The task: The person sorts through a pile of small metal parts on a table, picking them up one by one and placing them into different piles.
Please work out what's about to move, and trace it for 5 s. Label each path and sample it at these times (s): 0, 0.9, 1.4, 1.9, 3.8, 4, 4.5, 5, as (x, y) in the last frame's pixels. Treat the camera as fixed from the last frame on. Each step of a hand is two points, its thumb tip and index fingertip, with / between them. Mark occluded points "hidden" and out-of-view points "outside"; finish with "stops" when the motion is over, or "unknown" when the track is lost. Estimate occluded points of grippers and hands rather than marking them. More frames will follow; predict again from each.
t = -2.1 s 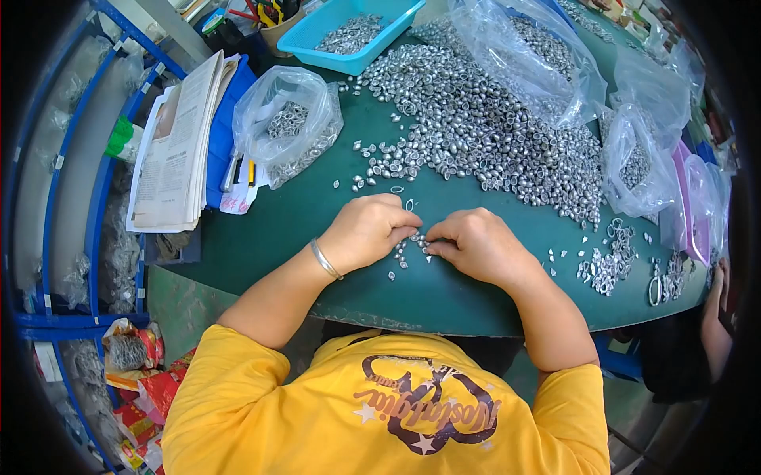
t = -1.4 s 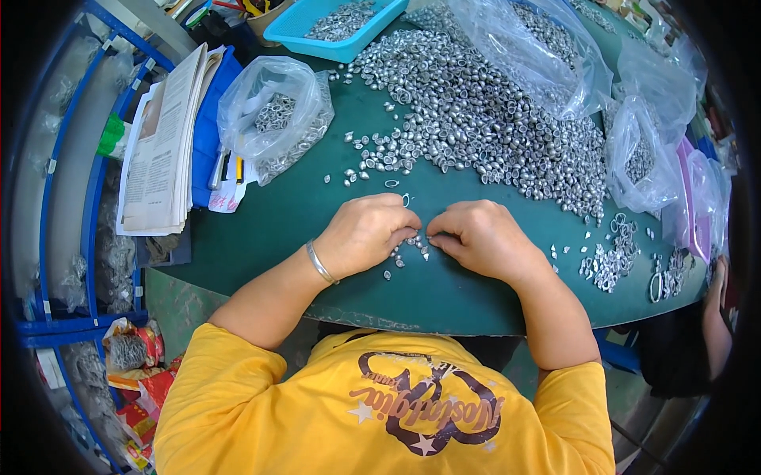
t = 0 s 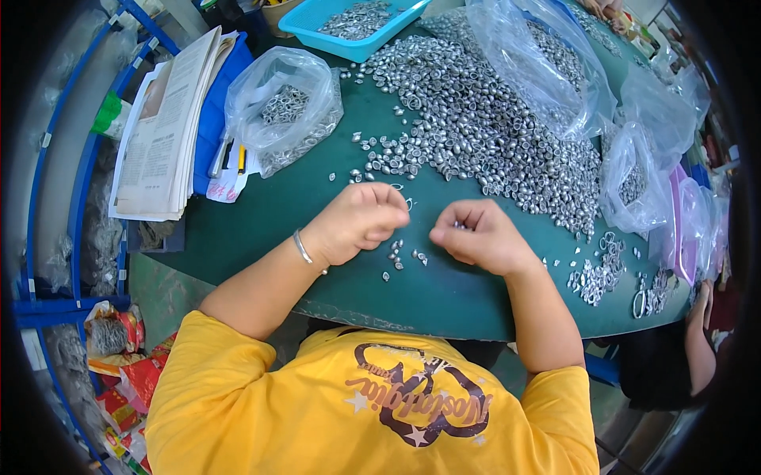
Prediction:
handful of small silver metal parts: (459, 226) hidden hidden hidden (468, 206) (452, 208) (593, 189) hidden
left hand: (409, 226)/(411, 219) (393, 248)/(394, 236) (397, 233)/(389, 228) (388, 259)/(391, 251) (463, 148)/(478, 166) (462, 154)/(473, 182) (444, 176)/(455, 132) (373, 152)/(370, 116)
right hand: (434, 238)/(438, 241) (413, 238)/(410, 231) (410, 260)/(410, 254) (405, 265)/(406, 255) (482, 174)/(460, 168) (474, 178)/(454, 170) (614, 169)/(596, 178) (643, 177)/(647, 155)

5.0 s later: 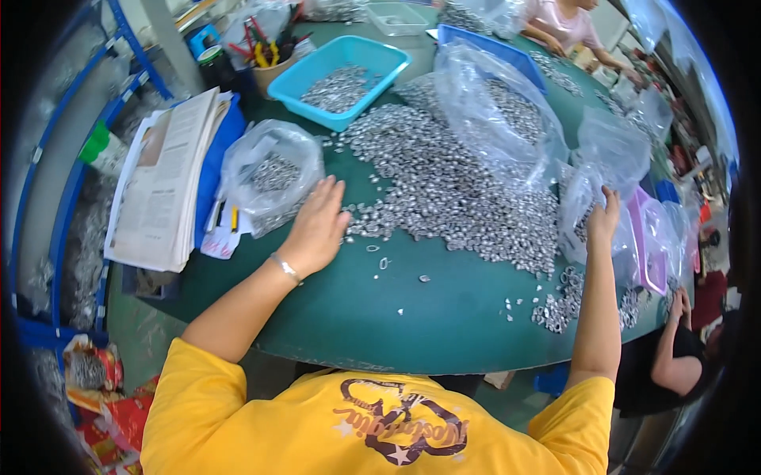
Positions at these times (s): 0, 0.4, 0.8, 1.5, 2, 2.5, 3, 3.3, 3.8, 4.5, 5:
left hand: (347, 218)/(344, 185) (411, 300)/(413, 247) (393, 311)/(405, 300) (376, 277)/(379, 267) (369, 255)/(372, 250) (364, 298)/(367, 279) (367, 292)/(367, 280) (369, 289)/(368, 279) (369, 288)/(368, 279) (419, 302)/(425, 312) (420, 287)/(423, 282)
right hand: (598, 206)/(600, 186) (407, 282)/(410, 232) (421, 336)/(416, 289) (406, 239)/(404, 234) (423, 292)/(418, 285) (431, 292)/(430, 288) (552, 307)/(552, 303) (471, 287)/(473, 277) (499, 286)/(493, 279) (469, 311)/(473, 301) (475, 309)/(467, 301)

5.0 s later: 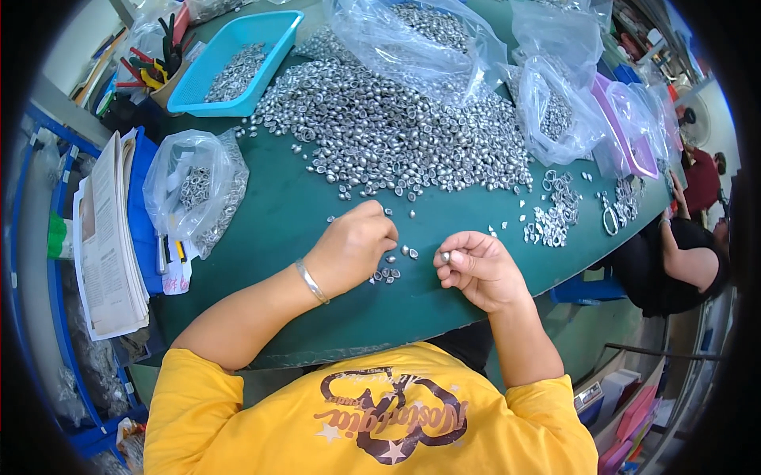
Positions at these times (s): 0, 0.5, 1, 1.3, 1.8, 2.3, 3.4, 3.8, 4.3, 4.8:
handful of silver metal caps: hidden hidden (341, 233) (346, 239) (354, 250) hidden hidden hidden (329, 217) hidden
left hand: (391, 244)/(392, 239) (383, 250)/(381, 243) (354, 218)/(358, 217) (373, 259)/(372, 248) (378, 257)/(378, 249) (376, 281)/(379, 274) (342, 228)/(342, 227) (356, 221)/(350, 214) (357, 216)/(359, 207) (336, 222)/(333, 215)
right hand: (458, 252)/(447, 245) (429, 253)/(426, 246) (433, 232)/(429, 233) (407, 271)/(405, 264) (421, 270)/(410, 271) (401, 282)/(397, 274) (409, 264)/(408, 252) (389, 215)/(386, 209) (376, 200)/(373, 197) (383, 185)/(381, 197)

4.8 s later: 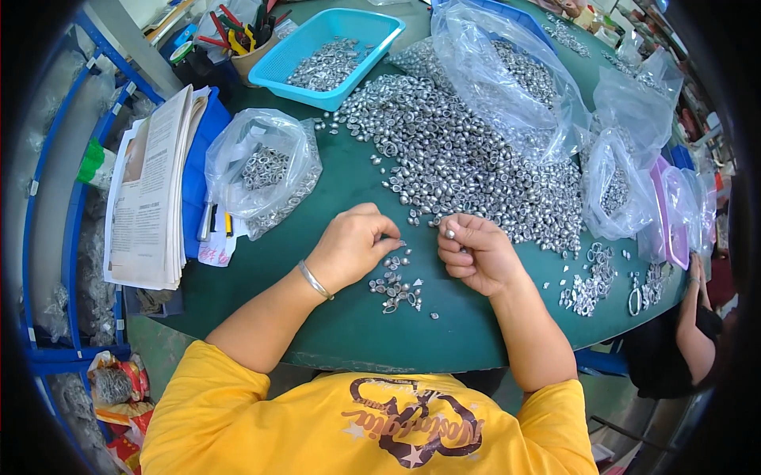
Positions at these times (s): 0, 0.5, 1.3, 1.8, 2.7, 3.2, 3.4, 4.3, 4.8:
handful of silver metal caps: hidden hidden hidden hidden (376, 229) (377, 228) (377, 234) (420, 222) (401, 237)
left hand: (395, 241)/(394, 234) (390, 227)/(390, 220) (434, 211)/(432, 208) (401, 213)/(407, 215) (382, 206)/(387, 215) (385, 206)/(387, 217) (397, 213)/(398, 222) (445, 230)/(445, 226) (424, 240)/(433, 234)
right hand: (452, 220)/(447, 230) (487, 214)/(484, 228) (480, 203)/(481, 214) (446, 223)/(450, 222) (472, 226)/(473, 221) (485, 219)/(470, 224) (506, 211)/(494, 218) (492, 240)/(489, 232) (470, 229)/(469, 223)

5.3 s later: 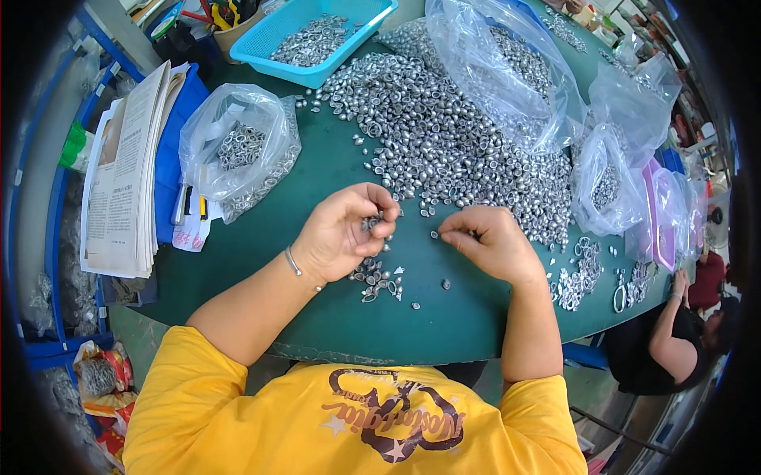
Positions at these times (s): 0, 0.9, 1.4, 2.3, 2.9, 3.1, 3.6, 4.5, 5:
handful of silver metal caps: (372, 222) hidden hidden (340, 252) (341, 253) (341, 254) (339, 255) hidden hidden
handful of silver metal caps: hidden (462, 286) (453, 274) (437, 256) (444, 265) (442, 265) (439, 264) (439, 235) hidden
left hand: (374, 204)/(387, 202) (376, 279)/(374, 273) (383, 282)/(384, 275) (366, 263)/(363, 255) (369, 277)/(370, 272) (373, 268)/(375, 260) (373, 268)/(378, 259) (365, 248)/(365, 239) (360, 254)/(361, 245)
right hand: (451, 232)/(448, 226) (453, 257)/(442, 262) (405, 274)/(398, 266) (421, 253)/(427, 256) (433, 244)/(431, 250) (398, 297)/(390, 288) (415, 279)/(411, 274) (412, 243)/(408, 239) (388, 250)/(384, 243)

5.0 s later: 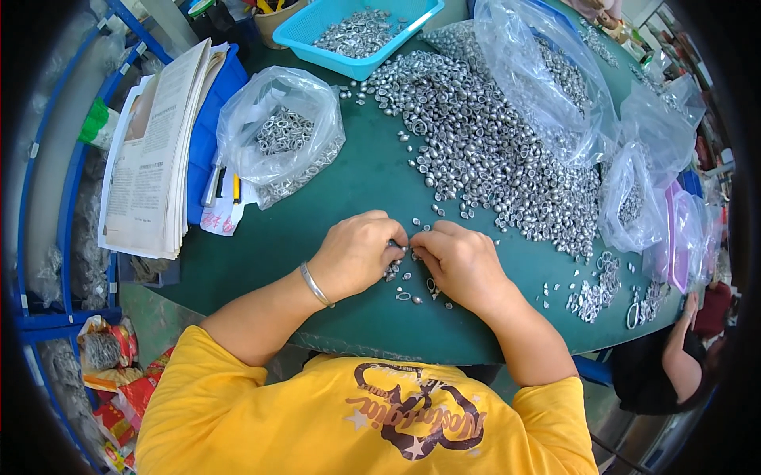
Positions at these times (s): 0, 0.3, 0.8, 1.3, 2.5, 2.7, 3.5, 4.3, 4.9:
handful of silver metal caps: hidden (389, 245) (388, 238) (386, 239) (385, 275) hidden hidden (435, 286) (540, 69)
left hand: (397, 250)/(399, 242) (396, 255)/(397, 245) (399, 250)/(399, 242) (411, 250)/(412, 247) (388, 285)/(391, 274) (385, 278)/(386, 267) (399, 284)/(405, 276) (435, 243)/(449, 260) (527, 36)/(536, 64)
right hand: (425, 248)/(422, 242) (427, 256)/(425, 248) (446, 245)/(438, 236) (439, 248)/(442, 240) (452, 260)/(448, 250) (454, 276)/(448, 277) (438, 281)/(441, 269) (473, 236)/(469, 251) (488, 259)/(502, 246)

